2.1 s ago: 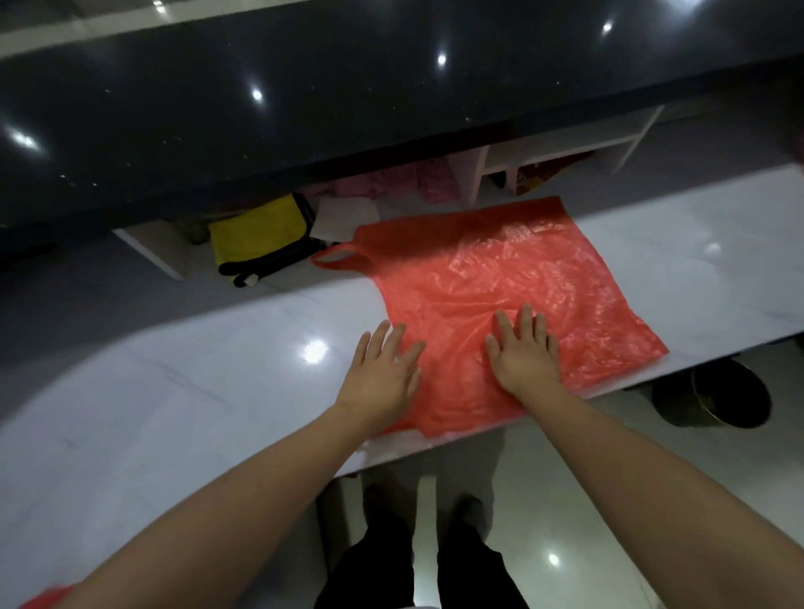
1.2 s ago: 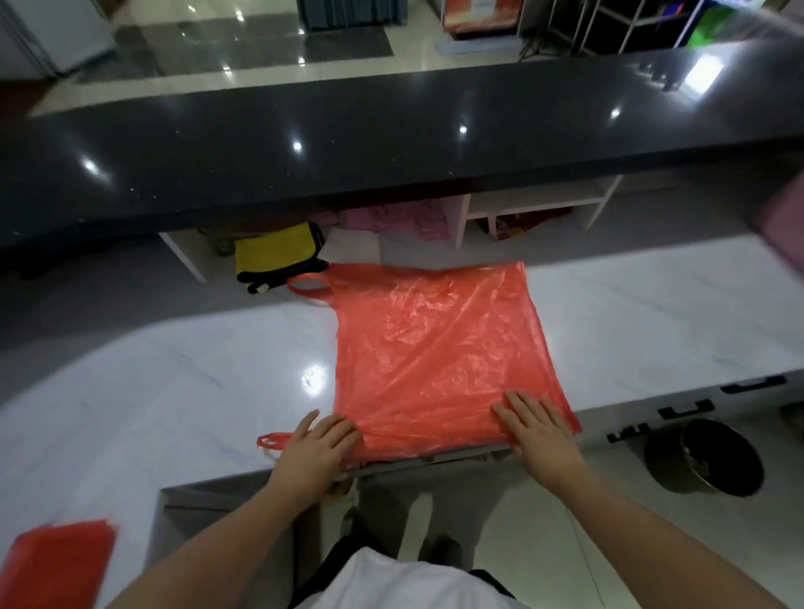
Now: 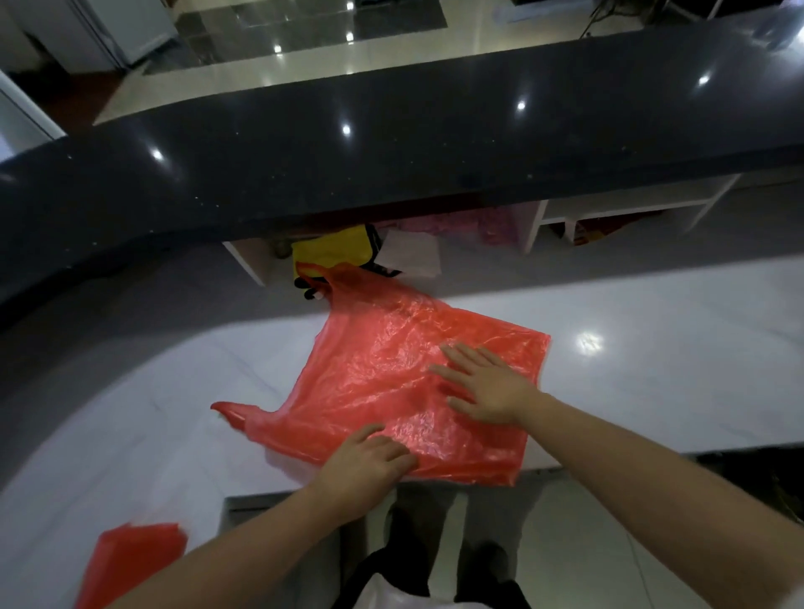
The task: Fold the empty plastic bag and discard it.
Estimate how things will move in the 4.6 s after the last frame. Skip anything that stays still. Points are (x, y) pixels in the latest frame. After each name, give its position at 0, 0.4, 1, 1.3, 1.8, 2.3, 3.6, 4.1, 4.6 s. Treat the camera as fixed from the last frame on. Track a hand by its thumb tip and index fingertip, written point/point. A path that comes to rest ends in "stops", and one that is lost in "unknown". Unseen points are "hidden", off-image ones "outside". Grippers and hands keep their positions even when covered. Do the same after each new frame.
red plastic bag with handles: (402, 383) (412, 368) (454, 377) (443, 384) (430, 398) (407, 398) (411, 406) stops
left hand: (394, 486)/(410, 473) (415, 411)/(424, 404) (474, 355)/(482, 355) (471, 358)/(474, 358) (462, 357)/(462, 355) (491, 385)/(493, 359) (360, 379)/(352, 349) (366, 376)/(356, 346) (442, 416)/(439, 382)
right hand: (445, 399)/(430, 362) (490, 380)/(486, 353) (571, 382)/(551, 388) (541, 370)/(540, 397) (545, 375)/(551, 390) (534, 365)/(550, 386) (473, 382)/(487, 351) (468, 380)/(481, 347) (479, 414)/(485, 378)

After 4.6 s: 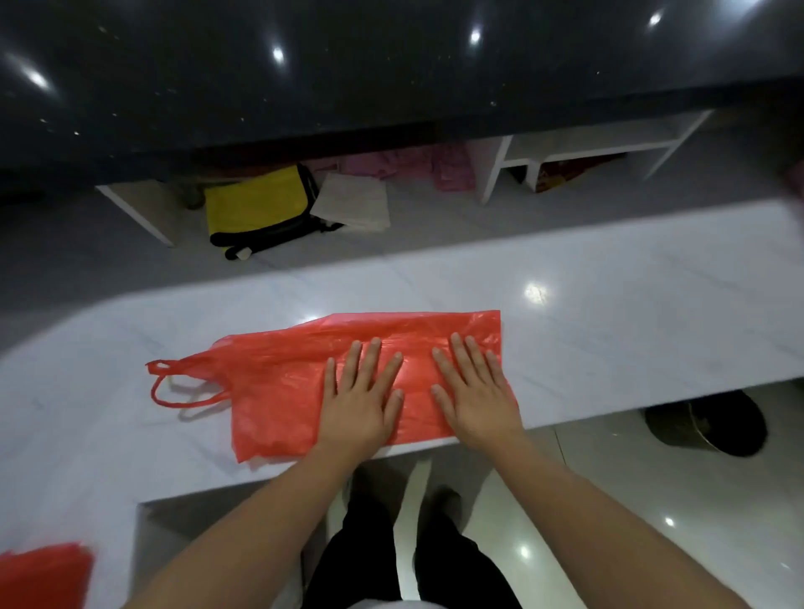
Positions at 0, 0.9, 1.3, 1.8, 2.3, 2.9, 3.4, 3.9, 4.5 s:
red plastic bag with handles: (358, 380) (363, 382) (354, 382) (356, 383) (361, 380) (364, 381) (359, 385) (372, 384) (386, 383)
left hand: (395, 389)/(391, 351) (314, 363)/(298, 326) (304, 365)/(298, 331) (185, 377)/(172, 364) (139, 394)/(136, 378) (163, 385)/(139, 367) (201, 341)/(167, 340) (247, 363)/(243, 314) (243, 345)/(249, 338)
right hand: (437, 384)/(442, 344) (424, 362)/(432, 325) (360, 370)/(366, 332) (365, 370)/(370, 332) (362, 369)/(365, 330) (278, 390)/(276, 348) (273, 398)/(274, 359) (306, 368)/(300, 337) (303, 388)/(299, 351)

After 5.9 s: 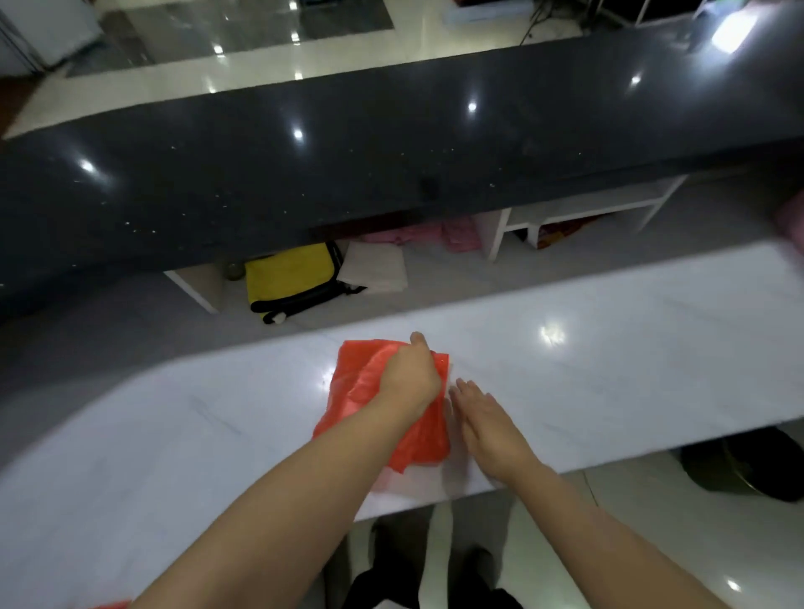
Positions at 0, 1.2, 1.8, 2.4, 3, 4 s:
red plastic bag with handles: (383, 402) (394, 395) (391, 407) (382, 403) (382, 400) (415, 449)
left hand: (424, 364)/(417, 349) (370, 384)/(342, 357) (393, 413)/(374, 372) (372, 395)/(368, 358) (374, 395)/(365, 363) (371, 541)/(373, 469)
right hand: (464, 415)/(451, 384) (434, 374)/(441, 357) (428, 370)/(425, 356) (397, 392)/(398, 356) (389, 385)/(386, 355) (453, 428)/(448, 393)

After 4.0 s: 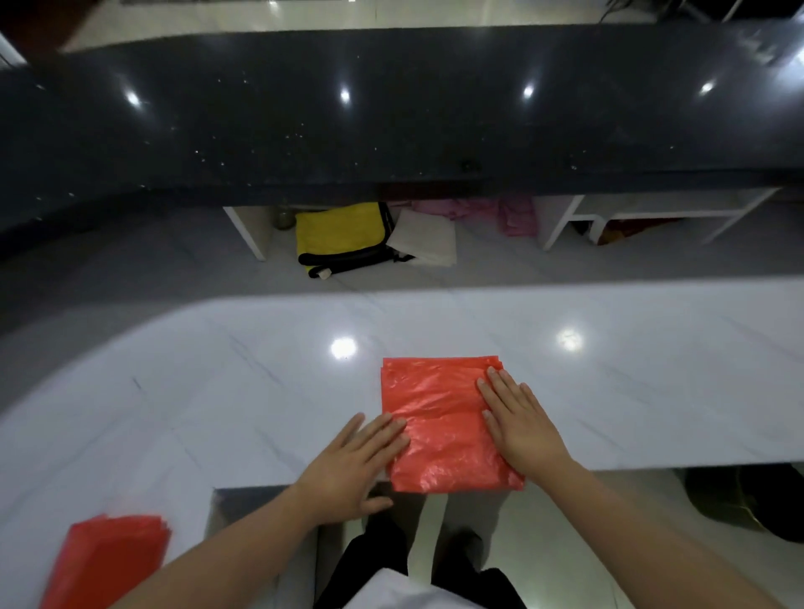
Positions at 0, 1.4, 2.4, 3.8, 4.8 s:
red plastic bag with handles: (446, 423) (450, 385) (464, 381) (471, 386) (476, 405)
left hand: (392, 503)/(402, 435) (381, 398)/(387, 407) (445, 388)/(439, 357) (458, 375)/(451, 344) (467, 416)/(467, 380)
right hand: (488, 409)/(486, 374) (500, 380)/(506, 398) (466, 383)/(466, 353) (484, 379)/(489, 349) (485, 426)/(503, 387)

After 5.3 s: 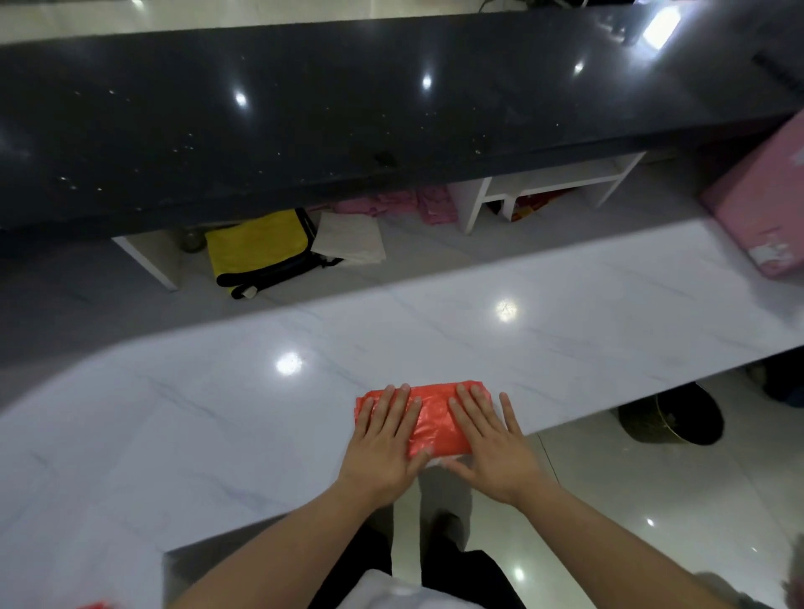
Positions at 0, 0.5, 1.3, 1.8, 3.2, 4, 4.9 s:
red plastic bag with handles: (427, 418) (396, 464) outside outside outside (392, 582) (783, 547)
folded red plastic bag: (95, 605) (95, 605) (95, 605) (95, 605) outside (386, 479) outside
left hand: (429, 448)/(412, 400) (374, 541)/(378, 477) outside outside outside (371, 544)/(366, 532) (778, 513)/(787, 514)
right hand: (441, 460)/(457, 398) (450, 486)/(412, 445) outside outside outside (415, 535)/(409, 531) outside

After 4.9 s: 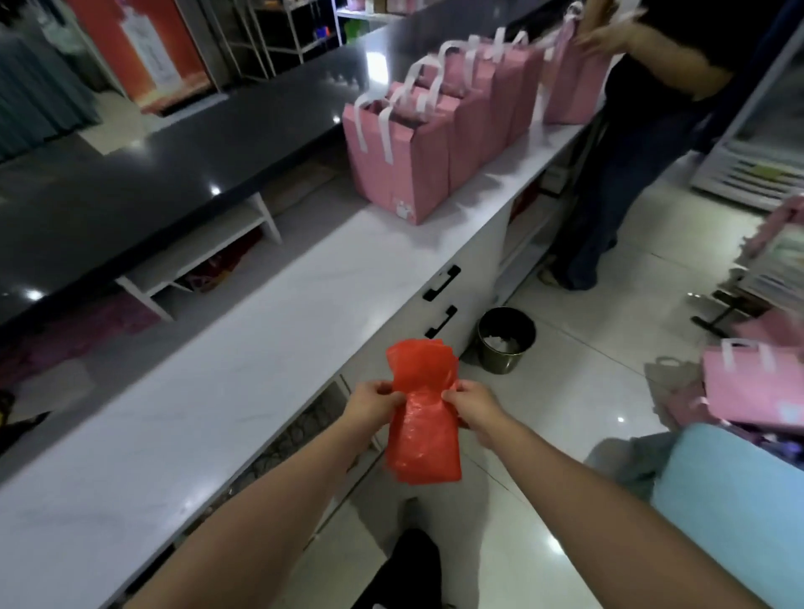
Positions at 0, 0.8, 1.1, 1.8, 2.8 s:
red plastic bag with handles: (423, 421) (537, 317) (574, 296) (551, 312) (513, 330)
folded red plastic bag: (421, 358) (539, 281) (560, 265) (538, 300) (505, 321)
left hand: (404, 400)/(405, 397) (508, 293)/(515, 296) (563, 275)/(559, 284) (539, 303)/(531, 304) (501, 328)/(500, 331)
right hand: (445, 400)/(439, 398) (556, 309)/(551, 304) (587, 281)/(580, 282) (561, 302)/(563, 302) (528, 326)/(523, 322)

